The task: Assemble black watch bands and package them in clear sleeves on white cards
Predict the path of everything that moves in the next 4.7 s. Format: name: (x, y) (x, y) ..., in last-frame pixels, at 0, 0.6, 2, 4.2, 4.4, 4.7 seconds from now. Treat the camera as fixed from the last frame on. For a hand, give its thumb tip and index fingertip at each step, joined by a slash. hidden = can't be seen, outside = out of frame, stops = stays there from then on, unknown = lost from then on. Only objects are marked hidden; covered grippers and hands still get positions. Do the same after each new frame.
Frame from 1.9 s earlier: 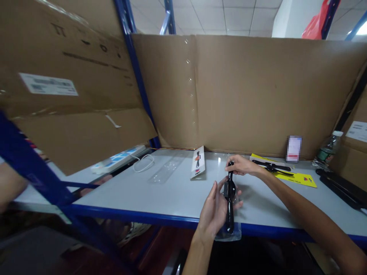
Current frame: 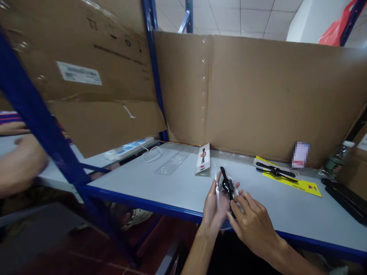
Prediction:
white and yellow backing card: (295, 183) (295, 183) (296, 188) hidden (324, 240) (335, 241)
left hand: (219, 178)/(222, 171) (218, 180)/(226, 176) (216, 181)/(225, 175) (228, 180)/(236, 172) (231, 182)/(238, 174) (231, 185)/(235, 175)
right hand: (230, 210)/(229, 208) (275, 213)/(268, 212) (310, 190)/(316, 195) unknown

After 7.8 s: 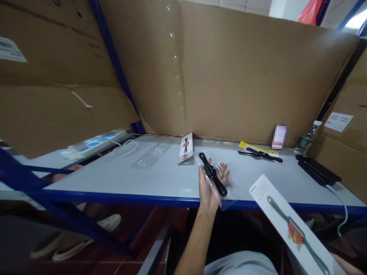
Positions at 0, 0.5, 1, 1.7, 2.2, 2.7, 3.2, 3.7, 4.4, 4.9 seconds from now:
black spokeshave tool: (212, 173) (210, 173) (211, 167) (204, 156) hidden hidden hidden hidden hidden hidden
clear plastic blister sleeve: (213, 178) (210, 177) (206, 166) hidden hidden hidden hidden hidden hidden hidden
white and yellow backing card: hidden hidden (234, 215) (221, 187) (211, 172) (219, 176) (197, 156) (179, 155) stops
clear plastic blister sleeve: (151, 155) (151, 155) (151, 155) (151, 155) (151, 155) (151, 155) (151, 155) (151, 155) (141, 152) (115, 175)
left hand: (201, 165)/(211, 158) (199, 166)/(209, 158) (203, 164)/(216, 159) (203, 165)/(221, 163) (204, 164)/(215, 161) (205, 163)/(223, 163) (200, 165)/(213, 159) unknown

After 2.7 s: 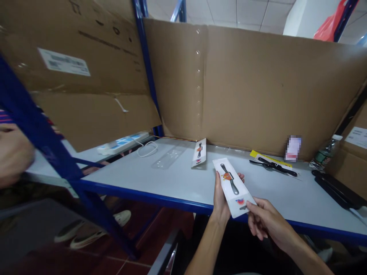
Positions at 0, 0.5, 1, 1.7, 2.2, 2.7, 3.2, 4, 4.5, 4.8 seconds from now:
white and yellow backing card: (232, 184) (211, 161) (195, 160) stops
clear plastic blister sleeve: (169, 157) (169, 157) (169, 157) (161, 153) (139, 173) (203, 147) (244, 206) (233, 197) (238, 204) (240, 199)
black spokeshave tool: (267, 166) (267, 166) (267, 166) (267, 166) (267, 166) (267, 166) (267, 166) (268, 165) (271, 164) (247, 173)
left hand: (219, 170)/(237, 172) (214, 171)/(227, 167) unknown
right hand: (246, 197)/(245, 210) (219, 170)/(218, 172) (216, 171)/(211, 169) (138, 172)/(150, 160) (108, 212)/(110, 204) (233, 187)/(221, 177) (254, 228)/(242, 236) (280, 171)/(277, 170) (276, 173)/(276, 175) (260, 189)/(259, 191)

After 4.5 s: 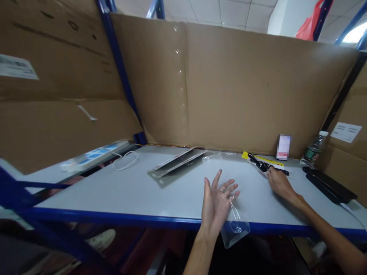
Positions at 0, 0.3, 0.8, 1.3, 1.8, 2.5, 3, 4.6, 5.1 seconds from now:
clear plastic blister sleeve: (229, 212) (232, 208) (220, 199) (232, 212) (224, 203) (225, 203) (225, 202) (222, 198) (220, 198)
black spokeshave tool: (262, 165) (236, 179) (222, 190) (239, 178) (225, 192) (223, 194) (222, 193) stops
white printed backing card: (270, 166) (270, 166) (270, 166) (270, 166) (270, 166) (270, 166) (268, 169) hidden (273, 189)
left hand: (208, 177)/(221, 171) (209, 177)/(220, 171) (208, 179)/(221, 177) (213, 177)/(225, 173) (212, 178)/(223, 178) (211, 182)/(223, 177) (210, 183)/(223, 177) (214, 181)/(222, 175) (216, 181)/(226, 175)
right hand: (268, 174)/(268, 176) (251, 195)/(250, 197) (224, 214)/(225, 199) (246, 184)/(248, 190) (222, 223)/(225, 206) (290, 179)/(288, 175) (281, 176)/(282, 171) unknown

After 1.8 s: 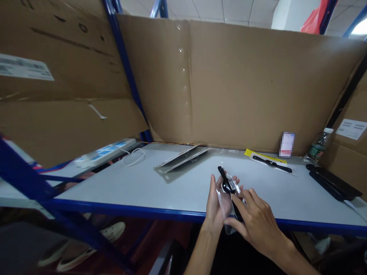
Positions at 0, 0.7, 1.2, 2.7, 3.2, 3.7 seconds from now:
clear plastic blister sleeve: (228, 197) (226, 197) (226, 196) (227, 192) (224, 191) (218, 198)
white printed backing card: (271, 166) (271, 166) (271, 166) hidden (276, 185) (264, 179)
left hand: (216, 174)/(227, 174) (215, 178)/(227, 173) (214, 179)/(226, 173) (218, 177)/(226, 171) (219, 176)/(230, 171) (224, 176)/(241, 174)
right hand: (226, 216)/(229, 200) (293, 175)/(291, 172) (284, 173)/(285, 168) unknown

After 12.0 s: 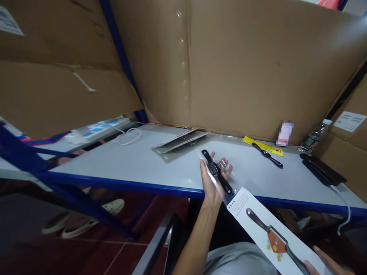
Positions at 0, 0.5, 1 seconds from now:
clear plastic blister sleeve: (216, 176) (215, 175) (208, 164)

